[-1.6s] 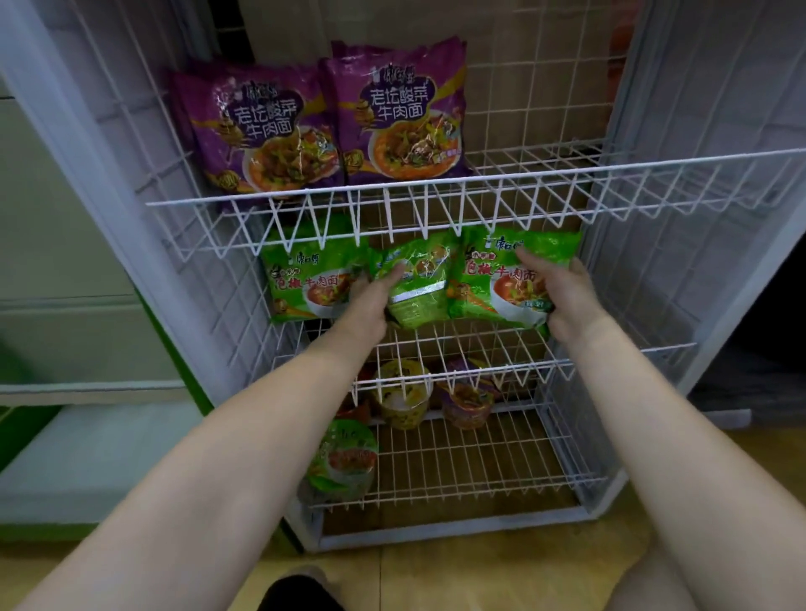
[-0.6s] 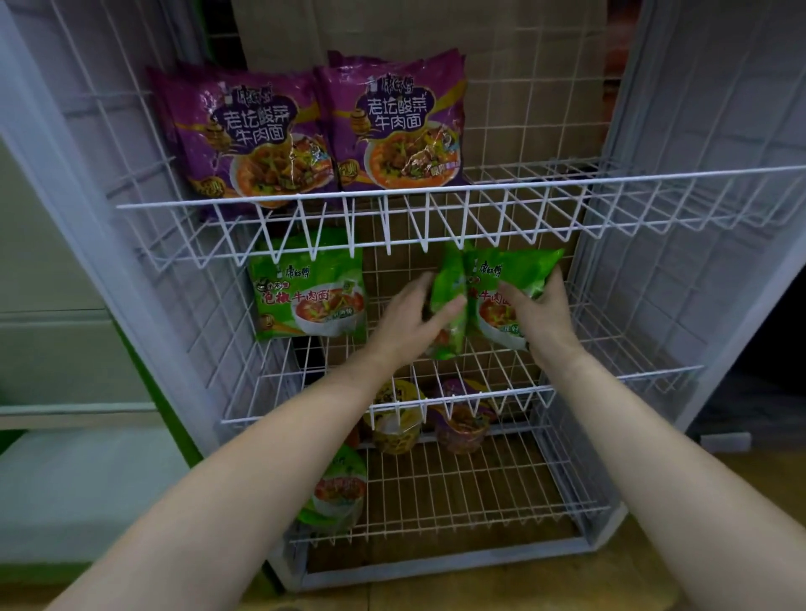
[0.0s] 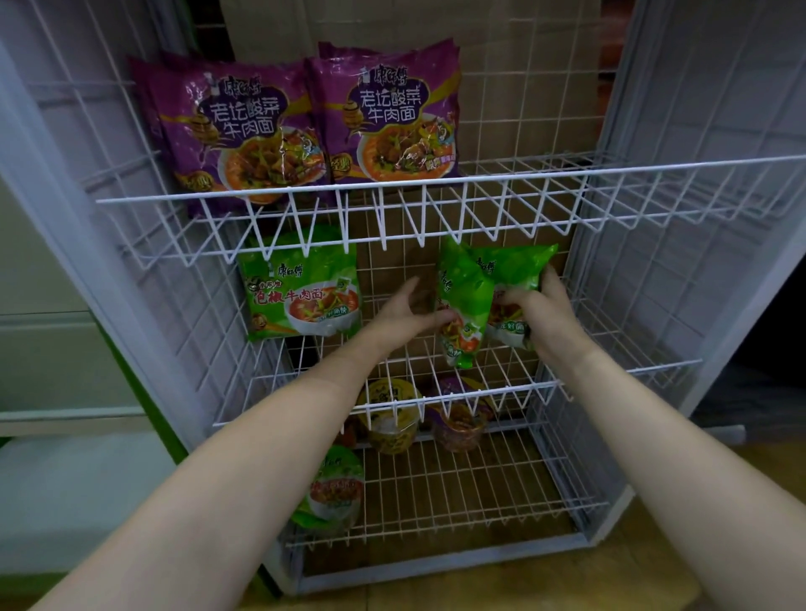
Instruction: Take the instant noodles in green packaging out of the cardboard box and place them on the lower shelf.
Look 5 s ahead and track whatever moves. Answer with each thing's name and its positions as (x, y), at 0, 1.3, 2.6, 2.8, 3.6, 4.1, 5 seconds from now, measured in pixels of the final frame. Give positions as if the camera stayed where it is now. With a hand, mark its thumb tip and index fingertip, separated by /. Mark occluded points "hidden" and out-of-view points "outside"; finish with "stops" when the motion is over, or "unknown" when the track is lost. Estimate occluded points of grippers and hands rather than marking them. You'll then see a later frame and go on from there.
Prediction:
green instant noodle packet: (465, 302) (403, 278) stops
green instant noodle packet: (510, 290) (510, 290) (504, 296) (507, 293) (396, 297) (308, 287) (309, 292)
left hand: (457, 316)/(418, 279) (406, 278)/(367, 277) (397, 303)/(370, 259) (399, 305)/(372, 261) (369, 288)/(321, 271) (300, 301)/(249, 292) (331, 319)/(291, 266)
right hand: (497, 300)/(511, 265) (514, 297)/(526, 274) (501, 300)/(516, 269) (506, 296)/(520, 268) (391, 308)/(403, 295) (328, 306)/(363, 288) (348, 332)/(348, 317)

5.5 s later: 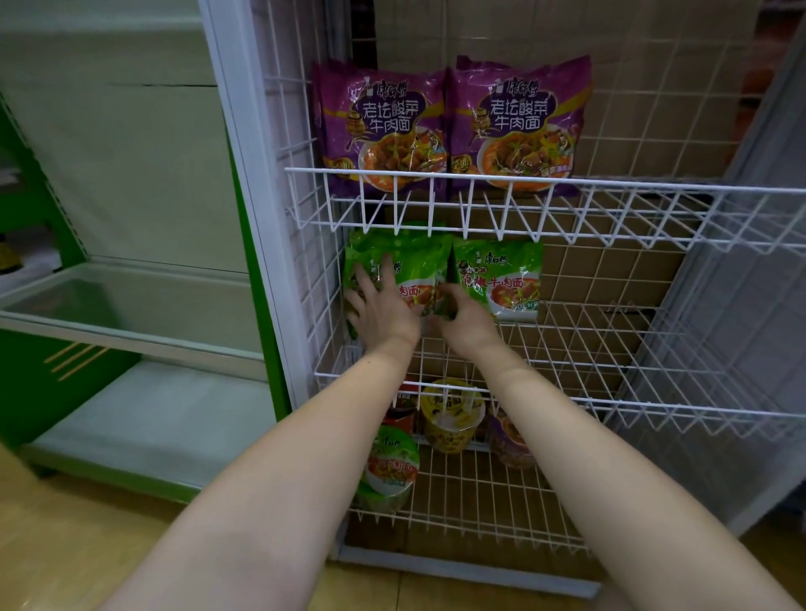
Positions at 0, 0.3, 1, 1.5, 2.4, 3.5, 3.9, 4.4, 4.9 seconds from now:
left hand: (422, 306)/(385, 255) (411, 306)/(401, 267) (430, 308)/(432, 286) (432, 301)/(436, 298) (697, 240)/(684, 260) unknown
right hand: (428, 317)/(441, 285) (458, 313)/(482, 279) (460, 328)/(471, 296) (480, 339)/(482, 309) (764, 287)/(708, 279) unknown

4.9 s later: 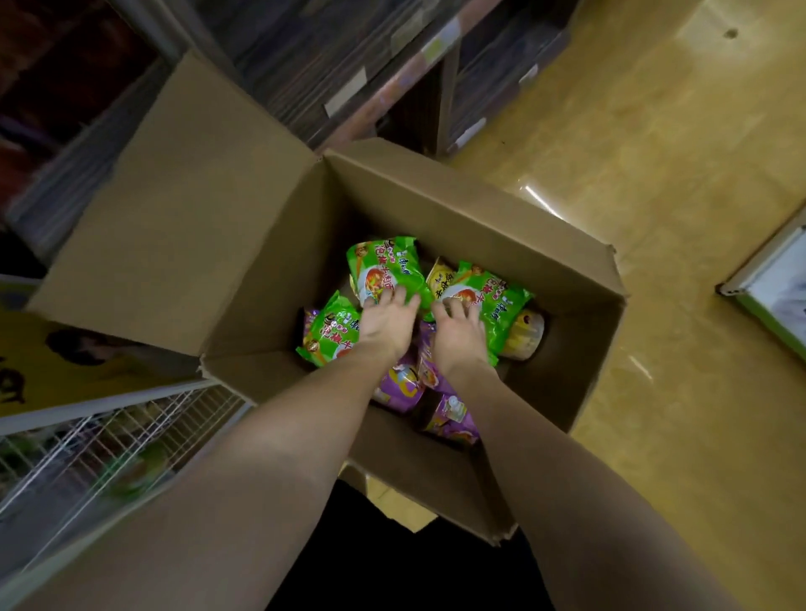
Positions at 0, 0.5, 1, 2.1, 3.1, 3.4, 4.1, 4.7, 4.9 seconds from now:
green instant noodle packet: (388, 271) (386, 269) (389, 285) (215, 396) outside (73, 598) (117, 450) (80, 458) (58, 449)
green instant noodle packet: (485, 306) (485, 303) (421, 295) (297, 465) (90, 600) (113, 568) (149, 433) (98, 448) (74, 435)
left hand: (398, 328)/(411, 297) (384, 314)/(391, 290) (378, 292)/(377, 285) (216, 502)/(193, 541) outside outside (78, 461)/(88, 448) (63, 496)/(17, 479) (25, 501)/(2, 474)
right hand: (442, 334)/(437, 300) (448, 318)/(439, 298) (422, 288)/(439, 264) (270, 513)/(273, 536) outside (63, 583)/(78, 574) (99, 440)/(118, 411) (106, 435)/(113, 452) (107, 423)/(103, 438)

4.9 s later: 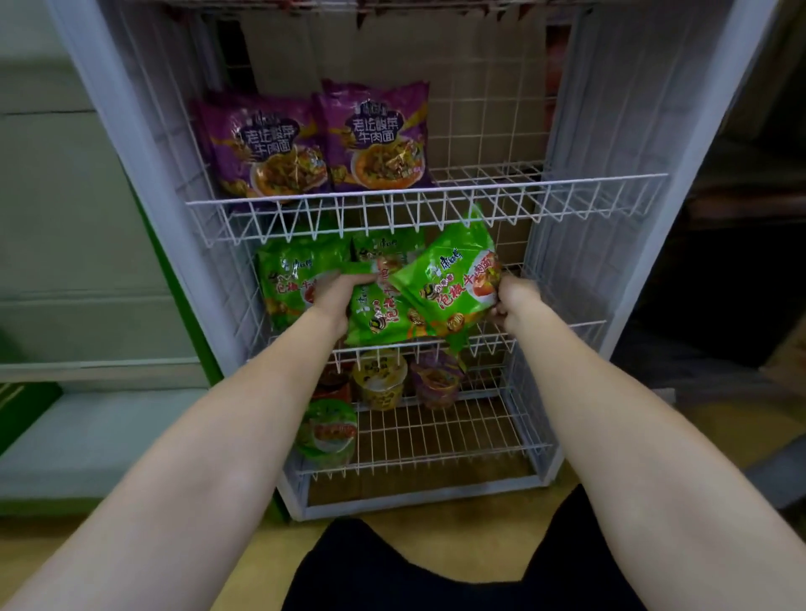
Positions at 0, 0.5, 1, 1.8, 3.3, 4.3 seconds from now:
green instant noodle packet: (378, 307) (384, 280) (377, 285) (379, 276) (393, 260) (381, 262)
left hand: (389, 276)/(351, 273) (392, 268)/(363, 269) (386, 280)/(378, 283) (400, 268)/(383, 270) (412, 305)/(390, 245) (401, 294)/(421, 255)
right hand: (501, 283)/(492, 288) (517, 274)/(521, 290) (474, 251)/(500, 255) (469, 268)/(500, 270) (471, 268)/(491, 275) (471, 269)/(491, 276)

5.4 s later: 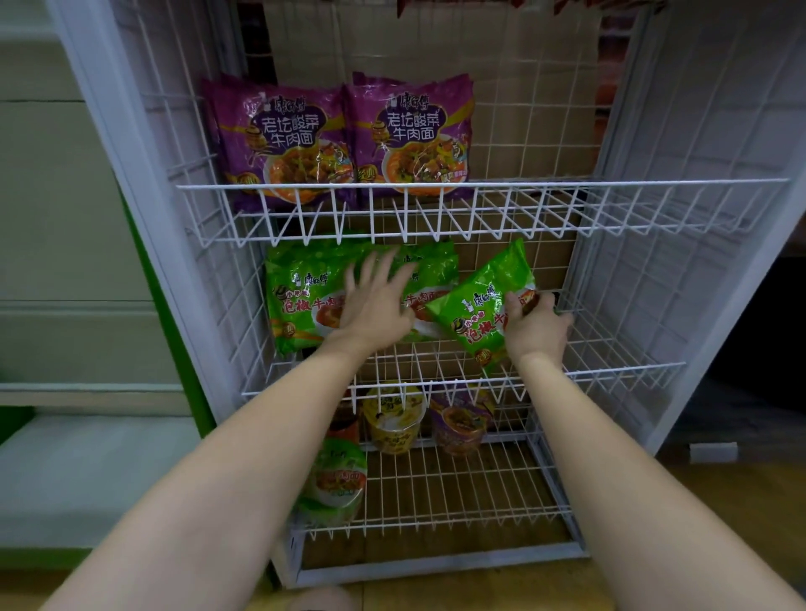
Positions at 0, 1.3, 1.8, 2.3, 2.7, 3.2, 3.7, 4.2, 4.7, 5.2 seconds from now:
green instant noodle packet: (486, 306) (483, 305) (480, 293) (411, 302) (331, 308) (332, 307) (326, 307) (326, 309) (321, 310) (314, 309)
left hand: (410, 309)/(414, 257) (412, 331)/(419, 267) (444, 306)/(431, 270) (375, 284)/(350, 259) (287, 301)/(274, 270) (357, 320)/(341, 270) (369, 319)/(337, 269) (373, 327)/(338, 272) (370, 326)/(337, 273) (330, 317)/(335, 321)
right hand: (512, 291)/(536, 297) (511, 293)/(533, 297) (511, 284)/(532, 286) (445, 327)/(453, 317) (354, 327)/(364, 313) (383, 328)/(392, 307) (401, 316)/(432, 295) (382, 319)/(442, 282) (388, 312)/(453, 286) (419, 326)/(401, 294)

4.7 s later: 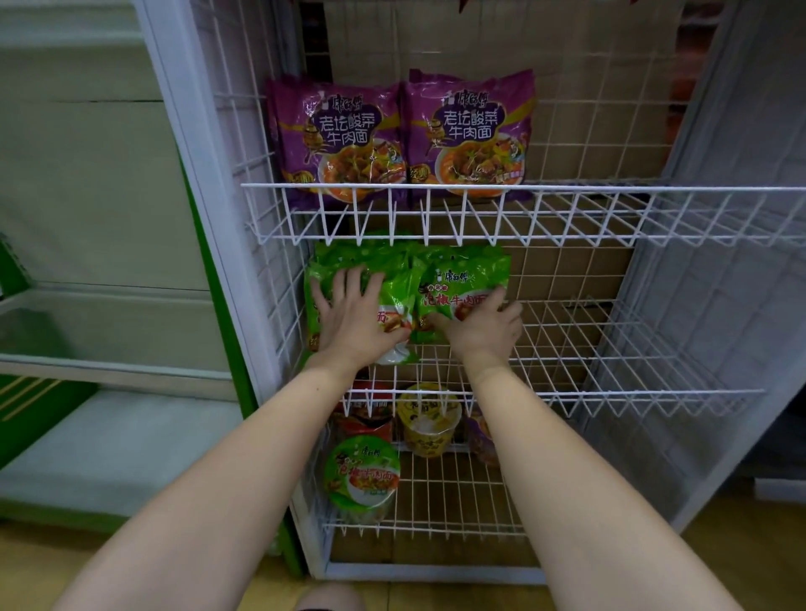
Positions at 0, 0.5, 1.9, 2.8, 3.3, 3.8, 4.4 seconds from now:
left hand: (411, 327)/(381, 272) (372, 316)/(377, 320) outside unknown
right hand: (430, 314)/(499, 291) (461, 330)/(444, 296) outside unknown

